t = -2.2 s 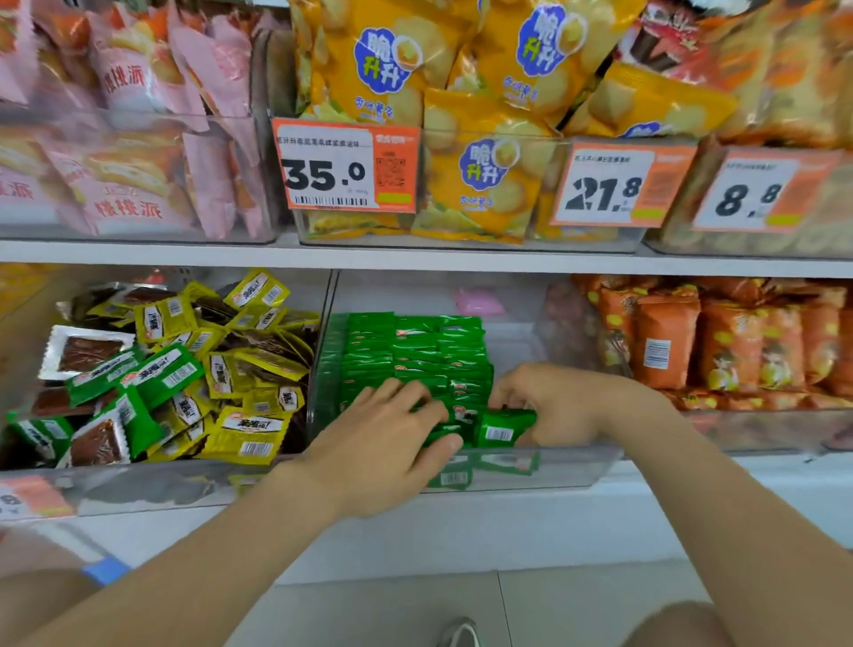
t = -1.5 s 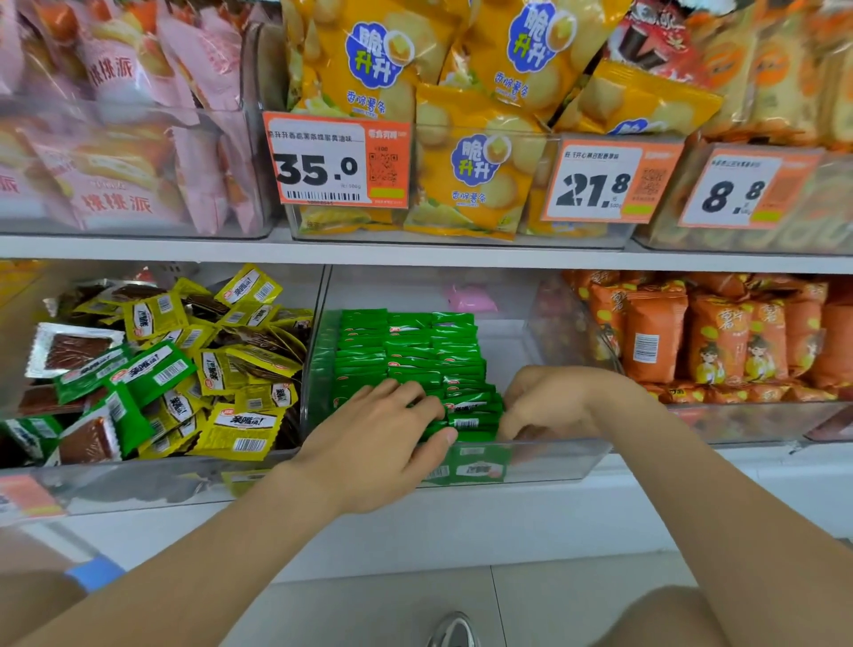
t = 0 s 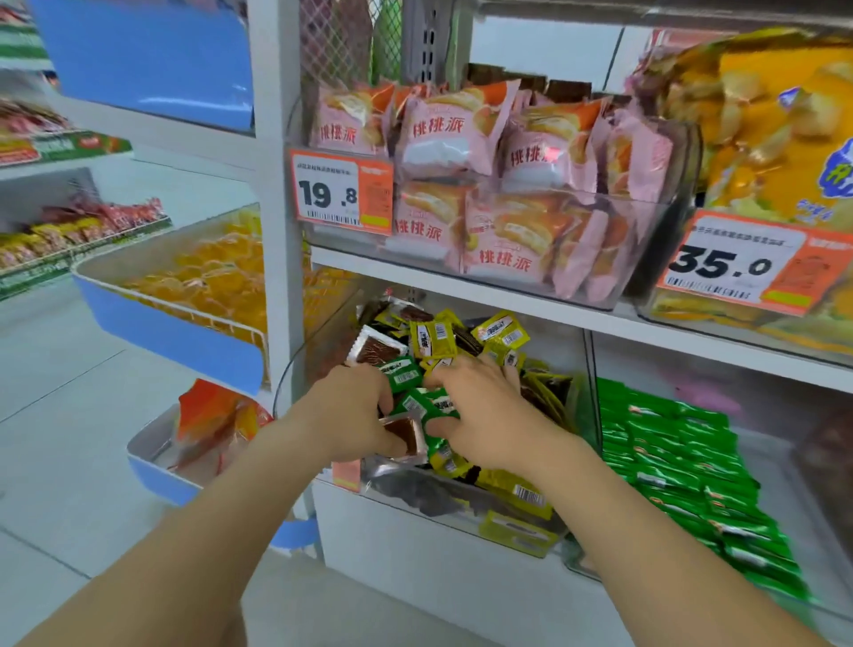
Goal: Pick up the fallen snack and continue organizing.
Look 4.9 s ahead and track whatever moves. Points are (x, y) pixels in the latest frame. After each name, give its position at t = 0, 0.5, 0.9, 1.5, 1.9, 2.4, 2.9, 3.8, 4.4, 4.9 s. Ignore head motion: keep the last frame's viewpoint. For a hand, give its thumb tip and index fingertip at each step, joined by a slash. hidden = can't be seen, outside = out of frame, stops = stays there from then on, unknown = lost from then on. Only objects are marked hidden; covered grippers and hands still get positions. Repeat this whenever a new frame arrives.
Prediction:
bunch of green snack packets: (426, 404) (484, 364) (511, 379) (431, 369) (332, 328) (345, 343) (289, 315) (410, 358) (419, 352) (538, 373)
left hand: (408, 448)/(386, 417) (432, 397)/(437, 383) (428, 415)/(473, 420) (435, 379)/(433, 370) (320, 335)/(311, 302) (341, 342)/(361, 322) (279, 332)/(269, 300) (383, 354)/(394, 328) (408, 348)/(437, 335) (490, 368)/(519, 346)
right hand: (426, 423)/(422, 371) (503, 360)/(494, 341) (531, 373)/(526, 354) (444, 382)/(452, 301) (387, 399)/(374, 359) (358, 346)/(339, 327) (328, 420)/(360, 376) (405, 356)/(424, 335) (406, 371)/(441, 313) (538, 386)/(531, 367)

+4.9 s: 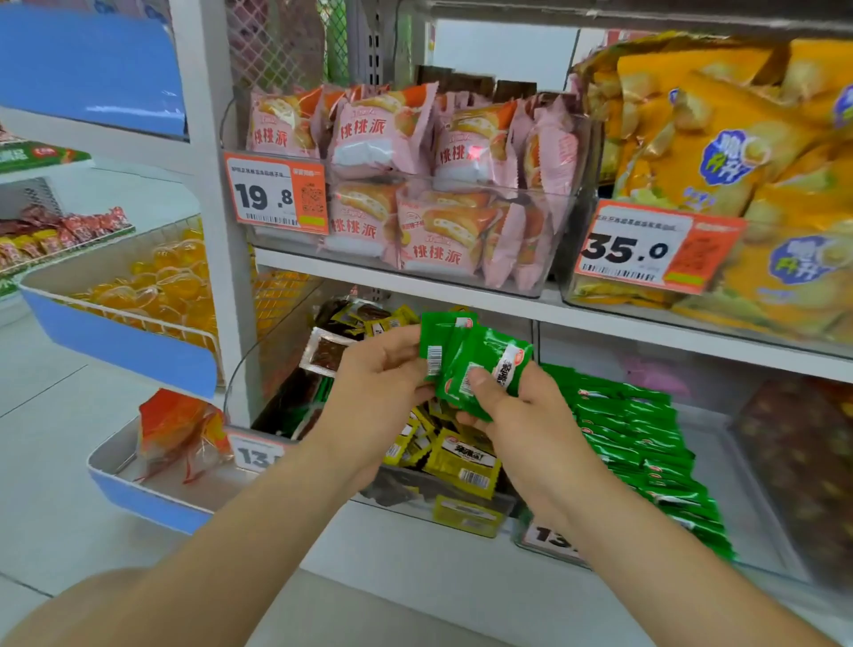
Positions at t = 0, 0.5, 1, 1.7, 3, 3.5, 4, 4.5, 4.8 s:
bunch of green snack packets: (473, 360) (613, 422) (710, 444) (684, 415) (695, 424) stops
bunch of green snack packets: hidden hidden hidden hidden hidden hidden hidden (304, 361) (316, 334)
left hand: (426, 358)/(453, 335) (544, 420)/(565, 363) (683, 503)/(663, 473) (680, 523)/(665, 477) (588, 421)/(575, 431) (269, 408)/(271, 398) (282, 402)/(278, 390) (276, 401)/(270, 391) (322, 332)/(318, 346)
right hand: (472, 373)/(466, 355) (601, 431)/(596, 405) (733, 472)/(742, 431) (719, 439)/(702, 398) (621, 405)/(596, 391) (384, 390)/(384, 380) (294, 384)/(336, 384) (311, 379)/(322, 366) (315, 355)/(326, 313)

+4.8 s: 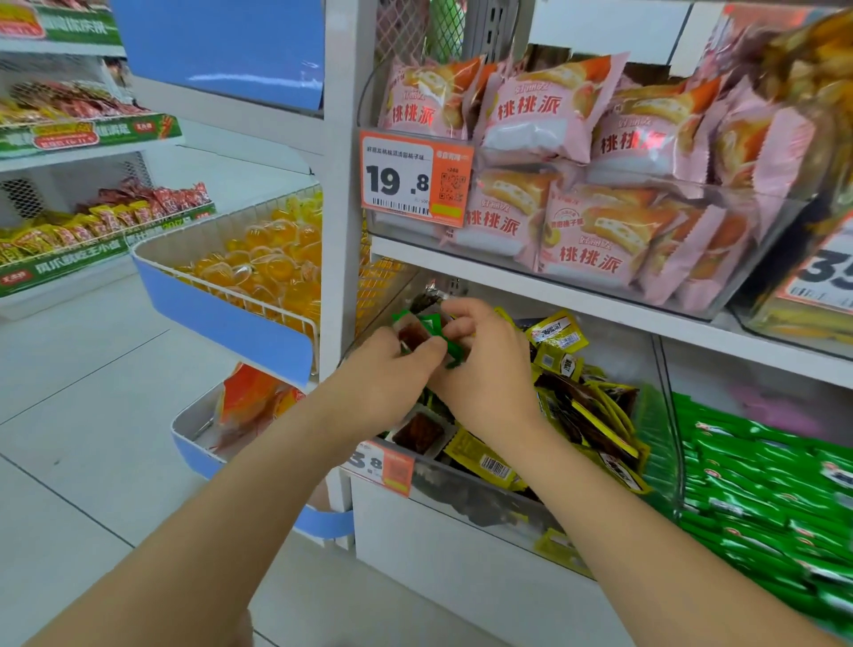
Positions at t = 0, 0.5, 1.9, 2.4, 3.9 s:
bunch of green snack packets: (429, 334) (466, 349) (488, 406) (504, 390) (496, 374)
left hand: (442, 334)/(427, 346) (474, 354)/(485, 334) (446, 425)/(470, 396) (442, 392)/(437, 395) (471, 384)/(468, 333)
right hand: (425, 356)/(438, 312) (476, 386)/(492, 342) (485, 421)/(490, 411) (523, 401)/(539, 401) (521, 382)/(520, 350)

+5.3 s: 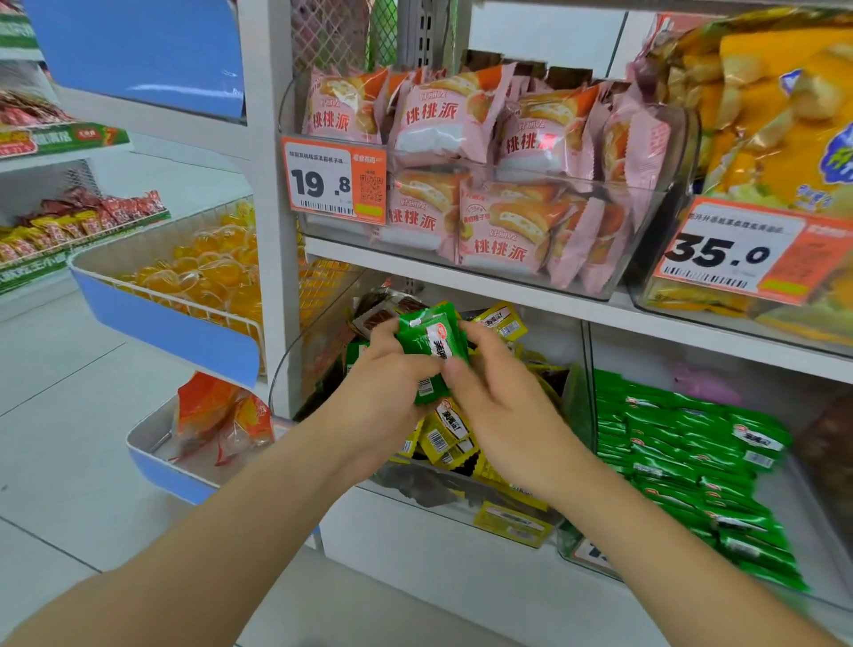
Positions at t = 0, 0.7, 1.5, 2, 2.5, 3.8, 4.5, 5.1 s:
bunch of green snack packets: (432, 344) (685, 410) (761, 446) (756, 454) (809, 465) hidden hidden hidden
left hand: (444, 373)/(425, 318) (644, 429)/(672, 355) (762, 532)/(736, 512) (755, 522)/(729, 518) (633, 440)/(626, 437) (332, 410)/(336, 410) (295, 340)/(291, 338) (300, 337)/(291, 333)
right hand: (451, 360)/(444, 327) (651, 392)/(640, 393) (785, 485)/(772, 430) (791, 480)/(817, 444) (670, 415)/(637, 404) (358, 370)/(357, 363) (360, 377)/(364, 376) (367, 361)/(353, 353)

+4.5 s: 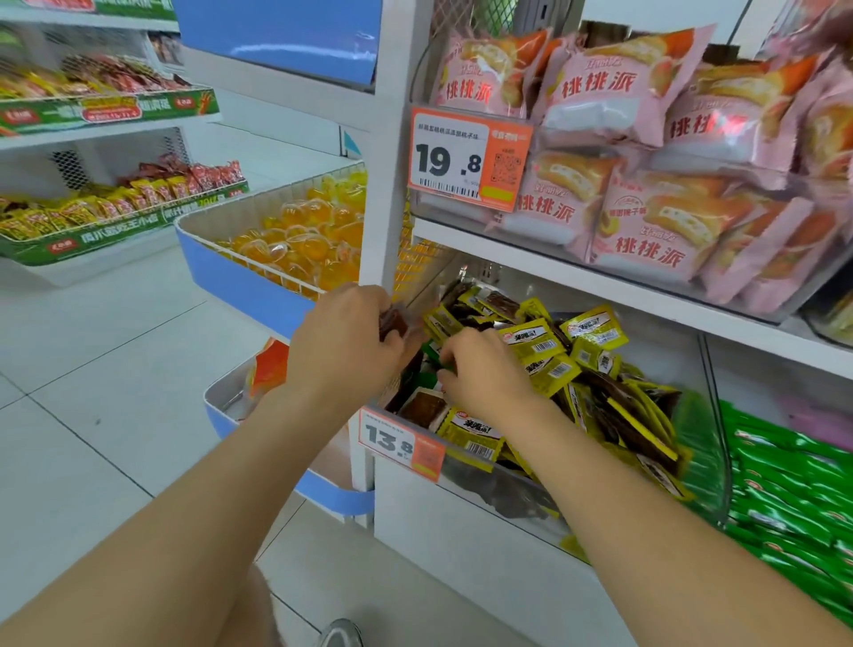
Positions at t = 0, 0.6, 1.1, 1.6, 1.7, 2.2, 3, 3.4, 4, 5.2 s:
clear packet of brown snack: (393, 323) (397, 325) (446, 328) (396, 323) (395, 324) (393, 324) (396, 324) (398, 323) (430, 318) (505, 334)
bunch of green snack packets: hidden hidden hidden hidden hidden hidden hidden hidden (473, 330) (548, 369)
yellow snack packet: hidden hidden hidden hidden hidden hidden hidden hidden (511, 315) (605, 385)
left hand: (393, 326)/(388, 323) (396, 323)/(388, 318) (432, 314)/(438, 283) (397, 320)/(394, 307) (396, 320)/(391, 308) (396, 320)/(394, 307) (399, 322)/(399, 309) (398, 323)/(400, 309) (416, 304)/(415, 292) (524, 360)/(518, 324)
right hand: (444, 370)/(448, 369) (453, 354)/(438, 343) (476, 330)/(456, 313) (407, 380)/(430, 366) (385, 394)/(416, 361) (382, 393)/(407, 373) (436, 430)/(404, 383) (449, 430)/(401, 367) (487, 342)/(494, 293) (608, 385)/(617, 346)

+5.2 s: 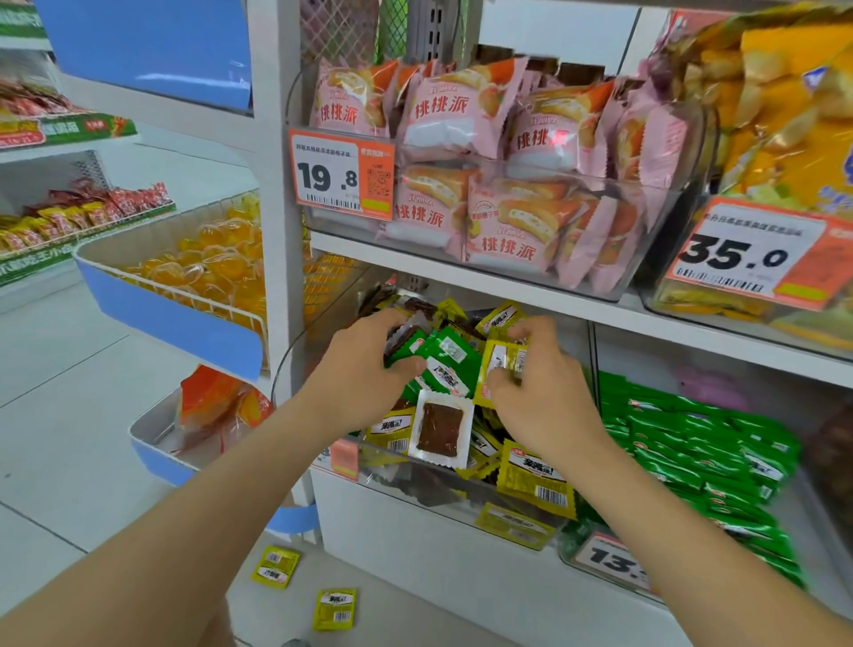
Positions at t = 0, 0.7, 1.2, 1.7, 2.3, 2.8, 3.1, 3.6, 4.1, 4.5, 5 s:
clear packet of brown snack: (407, 334) (416, 341) (426, 391) (435, 353) hidden hidden hidden hidden hidden hidden hidden
bunch of green snack packets: (448, 362) (449, 368) (506, 355) (482, 333) (444, 350) (432, 349) (418, 349) (352, 340) (355, 338) (399, 329) (439, 347)
pair of green snack packets: hidden hidden hidden hidden hidden hidden hidden (434, 398) (442, 341) (445, 365) (449, 399)
left hand: (424, 356)/(419, 323) (394, 330)/(405, 320) (433, 406)/(454, 382) (429, 345)/(418, 319) (428, 348)/(423, 308) (434, 357)/(462, 331) (437, 375)/(458, 353) (354, 361)/(348, 336) (361, 357)/(362, 324) (408, 360)/(423, 325) (435, 382)/(456, 330)
right hand: (501, 371)/(508, 335) (454, 379)/(450, 353) (499, 365)/(517, 335) (463, 350)/(488, 325) (447, 365)/(439, 336) (449, 353)/(434, 316) (437, 340)/(415, 308) (414, 404)/(428, 343) (435, 341)/(448, 334) (441, 353)/(432, 346) (494, 346)/(472, 337)

